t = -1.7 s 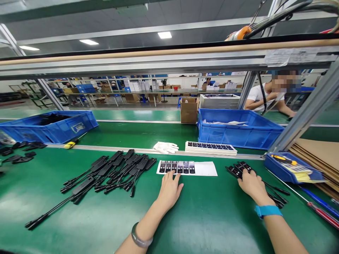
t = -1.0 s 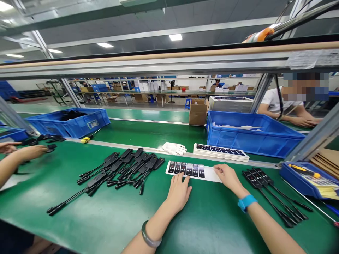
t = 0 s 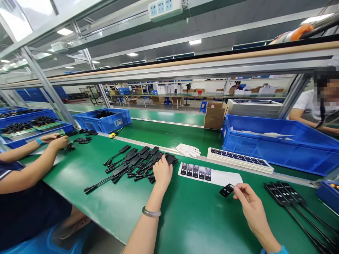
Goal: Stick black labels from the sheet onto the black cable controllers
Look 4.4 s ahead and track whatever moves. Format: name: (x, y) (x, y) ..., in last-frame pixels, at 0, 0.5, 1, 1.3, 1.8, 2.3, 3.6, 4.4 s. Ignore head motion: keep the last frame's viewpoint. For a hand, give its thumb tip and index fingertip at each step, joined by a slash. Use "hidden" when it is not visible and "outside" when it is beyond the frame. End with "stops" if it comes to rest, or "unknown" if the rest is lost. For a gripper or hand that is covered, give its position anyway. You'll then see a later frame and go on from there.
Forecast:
black cable controller: (173, 162) (213, 191) (221, 201) (221, 201) (223, 203) (222, 202) (223, 204) (216, 200)
black label: (227, 190) (225, 197) (223, 200) (224, 201) (224, 203) (224, 202) (223, 206) (216, 200)
left hand: (169, 165)/(165, 155) (219, 201)/(215, 192) (224, 217)/(223, 200) (226, 215)/(223, 200) (227, 215)/(224, 202) (226, 217)/(224, 200) (228, 215)/(223, 202) (221, 196)/(217, 196)
right hand: (235, 187)/(235, 189) (230, 189)/(233, 194) (226, 192)/(229, 196) (225, 192)/(228, 195) (226, 191)/(229, 196) (227, 191)/(229, 196) (225, 193)/(230, 187) (219, 197)/(215, 184)

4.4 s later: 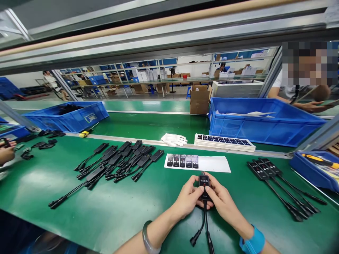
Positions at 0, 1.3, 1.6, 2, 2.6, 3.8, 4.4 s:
black cable controller: (204, 187) (250, 175) stops
black cable controller: (157, 155) (157, 155) (159, 155) (183, 166) (209, 191) (211, 192) (204, 187)
black label: (204, 187) (250, 175) stops
black label: (195, 162) (201, 163) (209, 177) (211, 181) (212, 191) (213, 193) (205, 186)
left hand: (208, 185)/(204, 184) (184, 174)/(184, 164) (157, 161)/(155, 156) (188, 172)/(185, 164) (215, 206)/(209, 188) (218, 205)/(210, 191) (203, 186)/(204, 185)
right hand: (206, 185)/(202, 172) (209, 161)/(208, 162) (219, 177)/(220, 177) (219, 179)/(219, 178) (213, 180)/(213, 183) (213, 182)/(213, 184) (201, 197)/(202, 174)

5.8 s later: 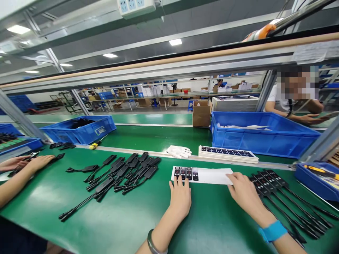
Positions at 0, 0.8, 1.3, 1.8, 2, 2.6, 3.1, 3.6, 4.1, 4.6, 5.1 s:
black cable controller: (149, 172) (149, 172) (171, 173) (203, 190) (206, 194) (212, 201) (213, 202) (214, 202) (211, 201) (208, 197) (212, 202)
black label: (195, 174) (211, 185) (213, 190) (219, 190) (218, 196) (214, 201) (215, 202) (215, 202) (211, 200) (208, 197) (212, 201)
left hand: (186, 189)/(186, 179) (166, 176)/(166, 166) (173, 175)/(170, 175) (208, 197)/(205, 190) (212, 208)/(210, 193) (218, 219)/(216, 199) (220, 216)/(218, 199) (220, 216)/(218, 199) (213, 201)/(215, 199) (212, 194)/(210, 195) (215, 198)/(214, 199)
right hand: (230, 183)/(225, 176) (220, 182)/(219, 183) (218, 189)/(220, 189) (225, 184)/(226, 190) (221, 186)/(223, 190) (214, 191)/(217, 195) (214, 192)/(217, 195) (214, 192)/(216, 195) (210, 198)/(211, 189) (211, 196)/(206, 183) (213, 194)/(207, 190)

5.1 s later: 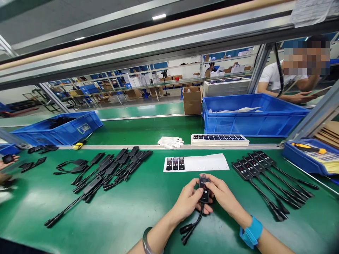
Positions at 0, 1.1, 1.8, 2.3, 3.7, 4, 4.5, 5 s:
black cable controller: (204, 189) (204, 191) (204, 191) (204, 190) (236, 173) stops
black cable controller: (146, 155) (146, 155) (146, 155) (146, 155) (146, 155) (146, 155) (150, 160) (188, 173)
black label: (204, 189) (204, 191) (204, 191) (204, 190) (236, 173) stops
black label: (182, 164) (182, 164) (182, 164) (182, 164) (182, 164) (182, 165) (201, 181) (210, 179)
left hand: (206, 186)/(207, 186) (206, 189)/(208, 187) (206, 188)/(208, 187) (206, 188)/(207, 186) (173, 179)/(178, 167) (174, 180)/(178, 167) (147, 163)/(144, 158) (192, 176)/(190, 176)
right hand: (205, 182)/(199, 178) (206, 184)/(201, 184) (206, 184)/(200, 183) (205, 183)/(198, 182) (194, 163)/(190, 161) (183, 159)/(181, 162) (208, 180)/(208, 181) (216, 172)/(214, 173)

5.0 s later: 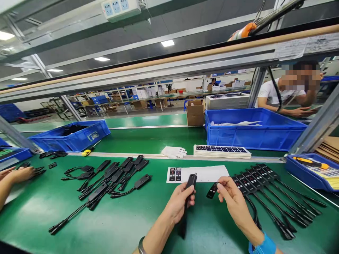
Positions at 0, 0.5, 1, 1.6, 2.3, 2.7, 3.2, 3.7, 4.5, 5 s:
black cable controller: (191, 183) (211, 200) (212, 200) (212, 200) (211, 199) (206, 194) (205, 191) (271, 170) hidden hidden
black label: (212, 190) (213, 199) (213, 200) (214, 201) (211, 199) (206, 194) (205, 191) (271, 170) hidden hidden
black label: (179, 174) (179, 174) (179, 174) (179, 174) (179, 174) (179, 174) (179, 174) (179, 174) (177, 177) (188, 182)
left hand: (195, 186)/(193, 187) (217, 216)/(210, 196) (217, 216)/(211, 197) (219, 212)/(211, 197) (215, 211)/(210, 197) (203, 191)/(205, 191) (201, 188)/(205, 187) (206, 204)/(201, 183) (209, 206)/(202, 181) (145, 180)/(147, 172)
right hand: (218, 183)/(217, 183) (214, 188)/(213, 190) (212, 189)/(212, 191) (213, 190)/(213, 191) (211, 190)/(214, 181) (204, 202)/(202, 183) (206, 198)/(202, 180) (272, 175)/(265, 172) (178, 169)/(178, 173) unknown

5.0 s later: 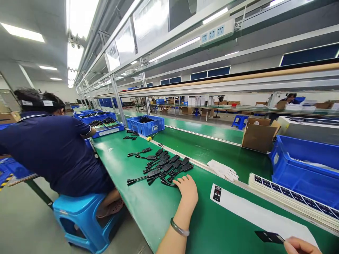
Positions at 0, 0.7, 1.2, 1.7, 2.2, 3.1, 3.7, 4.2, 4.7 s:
black cable controller: (183, 181) (265, 242) outside (276, 253) outside (269, 248) (265, 244) (277, 233) hidden
black label: (243, 213) (281, 250) outside outside outside (270, 248) (266, 244) (277, 233) hidden
left hand: (191, 182)/(192, 175) outside/(267, 242) outside/(277, 253) outside/(278, 253) outside (270, 249)/(269, 247) (271, 240)/(265, 240) (262, 228)/(264, 220) outside/(254, 212)

